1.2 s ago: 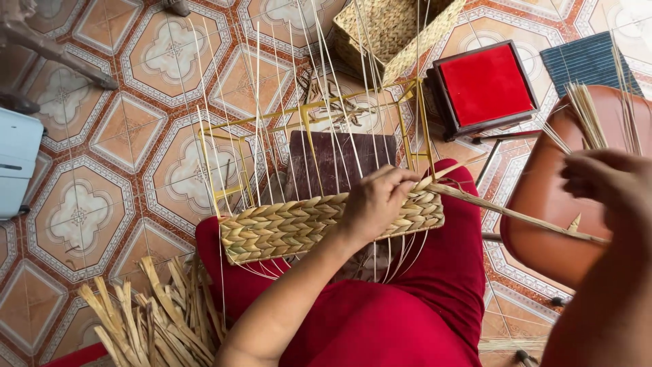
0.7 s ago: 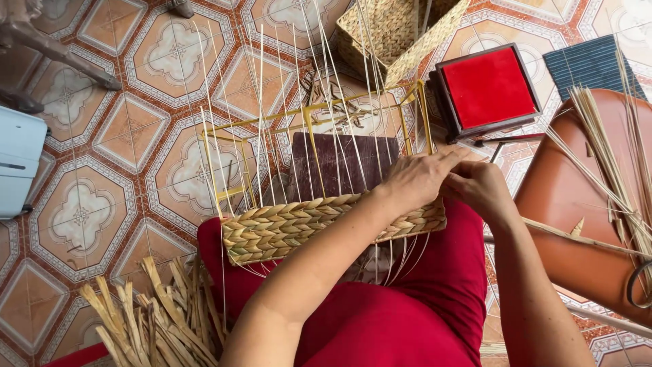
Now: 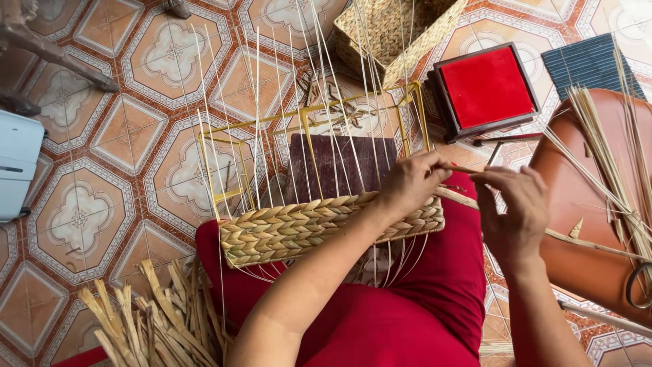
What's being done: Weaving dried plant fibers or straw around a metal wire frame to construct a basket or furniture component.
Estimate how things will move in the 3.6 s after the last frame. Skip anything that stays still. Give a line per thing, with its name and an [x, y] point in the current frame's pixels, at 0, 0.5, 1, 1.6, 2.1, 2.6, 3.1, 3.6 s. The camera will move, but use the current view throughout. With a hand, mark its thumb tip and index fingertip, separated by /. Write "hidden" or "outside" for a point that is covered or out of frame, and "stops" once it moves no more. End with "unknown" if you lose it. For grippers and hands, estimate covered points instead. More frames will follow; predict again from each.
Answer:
long dried fiber strand: [552, 233] [552, 192] [522, 148] [473, 153] [470, 153] [401, 205] [350, 278] [370, 285]
short dried fiber strand: [461, 169] [426, 141] [424, 137] [430, 141] [441, 144] [423, 178] [436, 142] [433, 120]
left hand: [448, 175]/[444, 173] [429, 156]/[428, 161] [423, 171]/[425, 163] [421, 159]/[414, 158] [422, 186]/[411, 176] [387, 227]/[395, 223] [418, 179]/[416, 178] [416, 179]/[415, 159]
right hand: [475, 183]/[476, 173] [448, 188]/[446, 177] [440, 175]/[441, 171] [438, 190]/[420, 174] [433, 190]/[434, 175] [430, 183]/[424, 167] [433, 171]/[428, 163] [427, 174]/[423, 168]

